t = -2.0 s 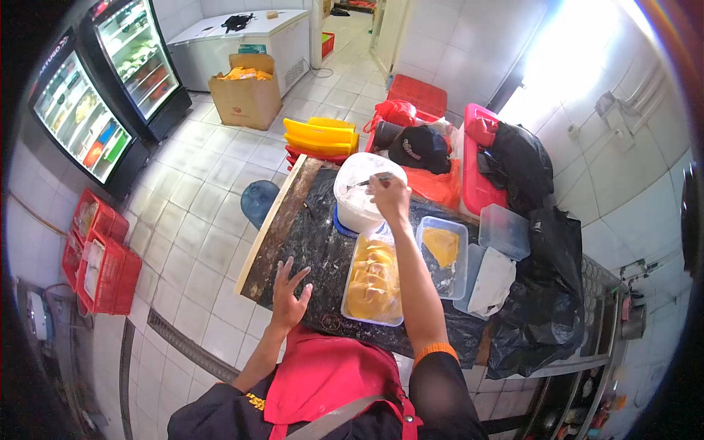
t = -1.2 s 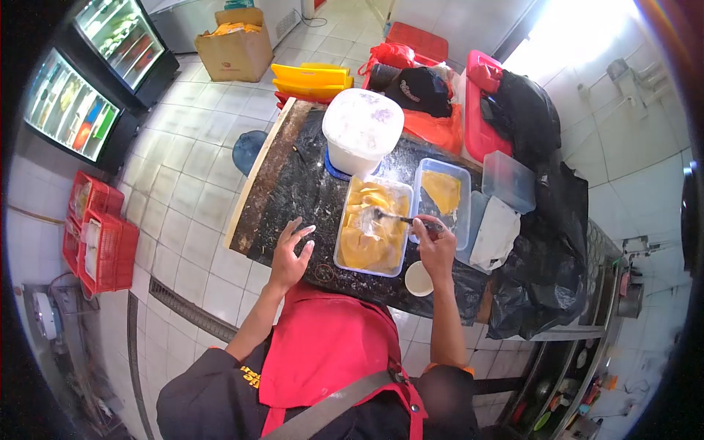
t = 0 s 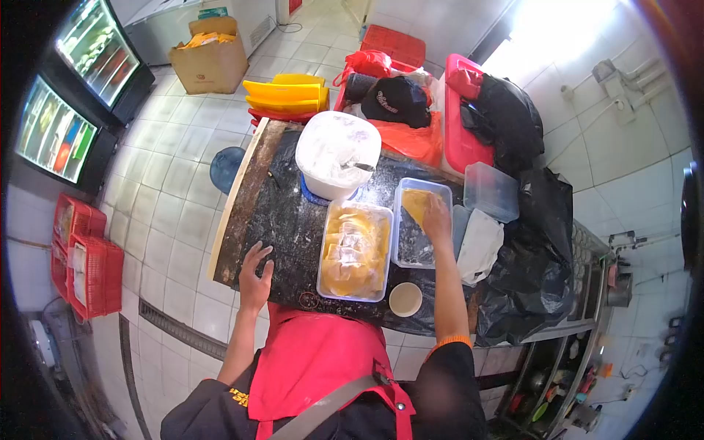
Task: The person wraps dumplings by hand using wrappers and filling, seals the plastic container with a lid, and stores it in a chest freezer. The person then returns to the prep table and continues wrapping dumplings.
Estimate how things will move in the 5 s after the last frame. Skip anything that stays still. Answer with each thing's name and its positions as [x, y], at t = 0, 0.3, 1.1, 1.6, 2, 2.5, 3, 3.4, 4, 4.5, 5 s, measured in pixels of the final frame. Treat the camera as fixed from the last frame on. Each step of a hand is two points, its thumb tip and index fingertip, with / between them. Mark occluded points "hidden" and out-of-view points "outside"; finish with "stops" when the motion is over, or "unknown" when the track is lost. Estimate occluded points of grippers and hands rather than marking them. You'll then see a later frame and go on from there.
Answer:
stack of yellow dumpling wrappers: [416, 205] [416, 206] [416, 224] [349, 257] [342, 258] [325, 255] [340, 261] [327, 255] [336, 267] [337, 261] [351, 275]
left hand: [272, 263]/[269, 249] [277, 247]/[276, 234] [306, 260]/[308, 243] [333, 220]/[365, 217] [355, 241]/[355, 225] [332, 239]/[333, 233] [350, 258]/[349, 247] [338, 251]/[337, 242] [358, 268]/[359, 255] [316, 231]/[340, 232] [337, 244]/[362, 242]
right hand: [430, 206]/[430, 195] [428, 206]/[425, 192] [426, 230]/[428, 198] [369, 249]/[373, 234] [364, 242]/[375, 230] [399, 305]/[409, 295] [364, 279]/[364, 260] [348, 259]/[352, 244] [380, 221]/[382, 214] [369, 230]/[375, 222] [360, 272]/[368, 267]

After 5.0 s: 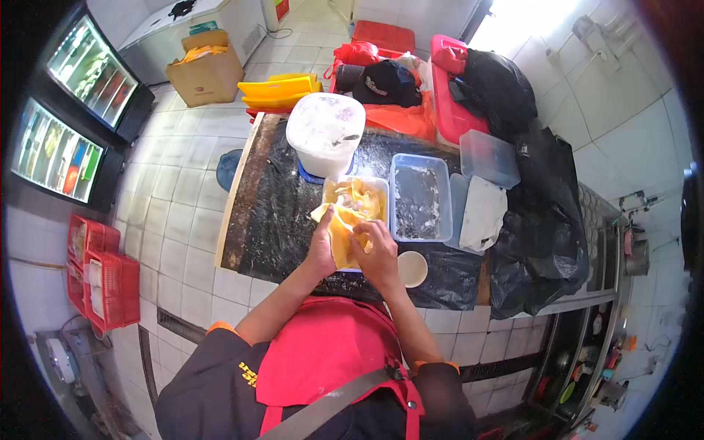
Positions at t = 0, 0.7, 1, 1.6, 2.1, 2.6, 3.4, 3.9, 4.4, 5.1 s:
stack of yellow dumpling wrappers: [343, 234] [351, 246] [342, 247] [350, 261] [338, 249] [346, 240] [335, 246] [340, 255] stops
left hand: [331, 210]/[355, 208] [356, 237]/[357, 228] [351, 239]/[351, 231] [354, 235]/[358, 234] [340, 224]/[344, 224] [326, 210]/[352, 201] [338, 229]/[344, 226] [349, 237]/[351, 228] [349, 237]/[351, 231] [355, 242]/[352, 219]
right hand: [354, 235]/[361, 228] [387, 262]/[391, 247] [356, 245]/[359, 231] [364, 246]/[366, 234] [368, 202]/[372, 190] [364, 238]/[372, 227] [401, 276]/[412, 263] [356, 245]/[366, 230] [399, 263]/[410, 255] [364, 253]/[367, 240]

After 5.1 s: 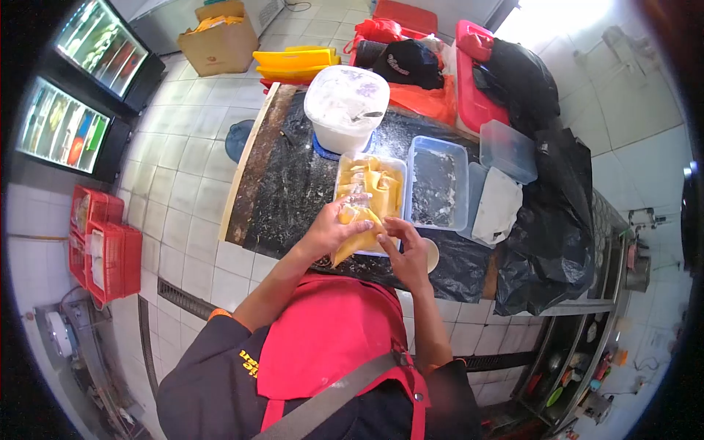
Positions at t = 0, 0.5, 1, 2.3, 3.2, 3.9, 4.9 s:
stack of yellow dumpling wrappers: [355, 235] [359, 251] [325, 247] [432, 277] [382, 214] [391, 220] [347, 245]
left hand: [371, 225]/[369, 200] [377, 247]/[386, 207] [346, 218]/[348, 216] [443, 259]/[444, 257] [388, 213]/[386, 201] [389, 222]/[389, 210] [355, 239]/[355, 232]
right hand: [379, 237]/[383, 224] [382, 237]/[386, 225] [386, 197]/[389, 185] [458, 284]/[467, 281] [419, 268]/[433, 260] [420, 238]/[429, 227] [369, 245]/[374, 232]

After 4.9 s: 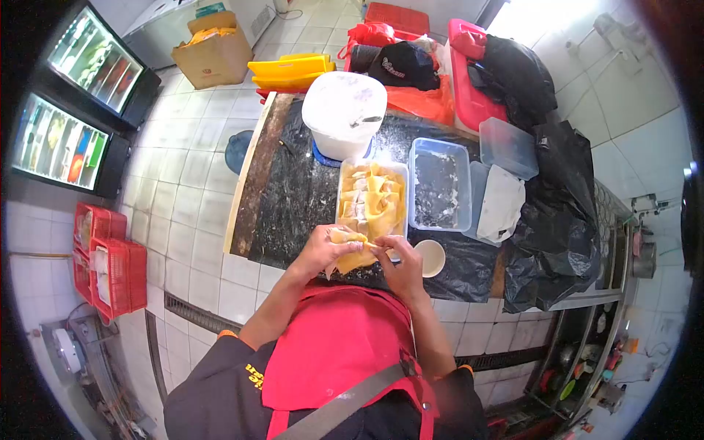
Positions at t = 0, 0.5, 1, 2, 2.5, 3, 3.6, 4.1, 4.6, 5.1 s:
stack of yellow dumpling wrappers: [353, 252] [341, 248] [349, 245] [369, 234] [377, 230] [388, 245] [361, 234] [364, 249] [371, 263] [367, 267]
left hand: [361, 246]/[360, 239] [350, 228]/[354, 227] [358, 231]/[366, 195] [359, 208]/[377, 197] [382, 228]/[382, 215] [369, 222]/[395, 223] [367, 225]/[365, 212] [373, 240]/[370, 229] [379, 253]/[376, 255] [376, 257]/[376, 248]
right hand: [375, 251]/[379, 238] [388, 213]/[392, 206] [389, 221]/[398, 206] [386, 238]/[391, 235] [409, 227]/[413, 228] [411, 238]/[417, 240] [413, 260]/[421, 252] [382, 251]/[388, 240] [388, 259]/[393, 242] [385, 259]/[388, 243]

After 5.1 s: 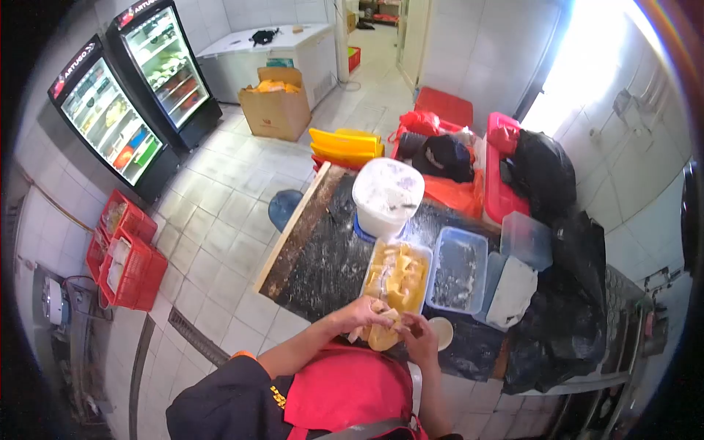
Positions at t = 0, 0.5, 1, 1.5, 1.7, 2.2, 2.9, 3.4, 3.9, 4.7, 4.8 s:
metal spoon: [405, 206] [405, 206] [405, 206] [397, 183] [395, 179] [394, 188] [438, 287] [430, 276] [381, 207] stops
stack of yellow dumpling wrappers: [382, 330] [358, 321] [333, 312] [308, 300] [291, 297] [291, 278] [306, 282] [314, 277] [306, 276] [370, 292] [369, 292]
left hand: [392, 322]/[393, 316] [378, 321]/[388, 312] [369, 325]/[381, 315] [300, 285]/[303, 258] [284, 282]/[277, 262] [285, 277]/[289, 260] [289, 270]/[304, 264] [305, 272]/[312, 260] [300, 265]/[307, 257] [380, 299]/[380, 291] [379, 299]/[379, 291]
right hand: [399, 327]/[405, 314] [405, 298]/[408, 286] [405, 295]/[411, 282] [394, 182]/[399, 176] [390, 177]/[393, 177] [395, 181]/[396, 182] [455, 282]/[450, 283] [440, 281]/[440, 280] [438, 226]/[447, 210] [391, 313]/[394, 297] [383, 303]/[387, 288]

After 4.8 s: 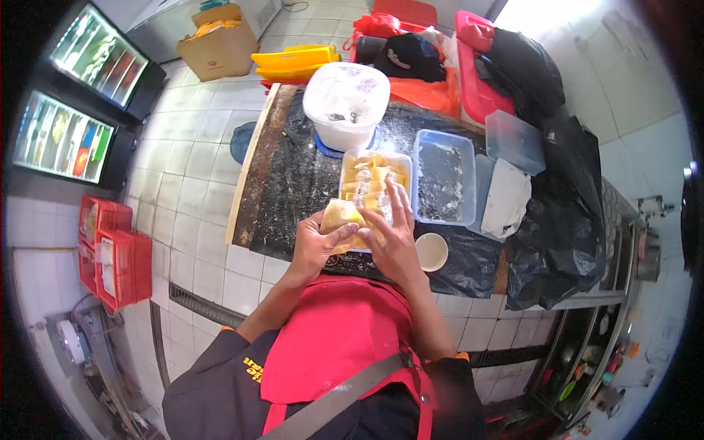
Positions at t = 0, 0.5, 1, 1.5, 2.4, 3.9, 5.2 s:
stack of yellow dumpling wrappers: [342, 220] [341, 218] [369, 167] hidden hidden hidden hidden
white paper sheet: [506, 199] [506, 199] [506, 199] [506, 199] [385, 184] [376, 203] hidden
translucent plastic lid: [484, 190] [484, 190] [484, 190] [484, 190] [484, 190] [494, 165] [371, 205]
left hand: [355, 228]/[353, 216] [348, 225]/[334, 184] [355, 191]/[343, 153] [367, 208]/[371, 185] [555, 328]/[598, 263] [388, 219]/[398, 178] [339, 214]/[333, 192]
right hand: [361, 231]/[362, 212] [364, 222]/[368, 208] [376, 160]/[380, 147] [382, 158]/[394, 141] [369, 233]/[367, 222] [499, 194]/[505, 179] [381, 154]/[387, 153]

